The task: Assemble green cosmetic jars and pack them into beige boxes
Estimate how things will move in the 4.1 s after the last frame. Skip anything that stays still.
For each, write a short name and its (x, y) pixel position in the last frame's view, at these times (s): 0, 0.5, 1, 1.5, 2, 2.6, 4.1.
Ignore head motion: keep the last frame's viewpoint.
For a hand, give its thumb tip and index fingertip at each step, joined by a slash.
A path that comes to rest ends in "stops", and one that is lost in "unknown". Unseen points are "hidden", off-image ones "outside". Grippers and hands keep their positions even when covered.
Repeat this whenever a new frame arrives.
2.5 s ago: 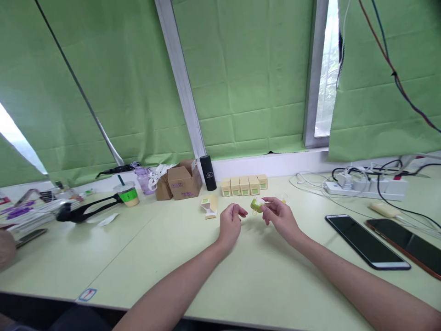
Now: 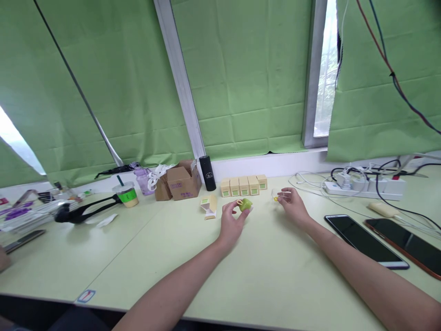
small green cosmetic jar: (245, 204) (244, 202) (243, 202) (245, 204) (246, 206) (247, 207) (250, 212)
clear plastic jar shell with yellow spot: (277, 197) (268, 199) (260, 207) (257, 211) (255, 213) (253, 215) (252, 218)
right hand: (277, 198)/(281, 193) (275, 194)/(271, 193) (261, 208)/(264, 199) (257, 216)/(259, 206) (258, 221)/(257, 206) (254, 218)/(255, 210) (253, 223)/(253, 209)

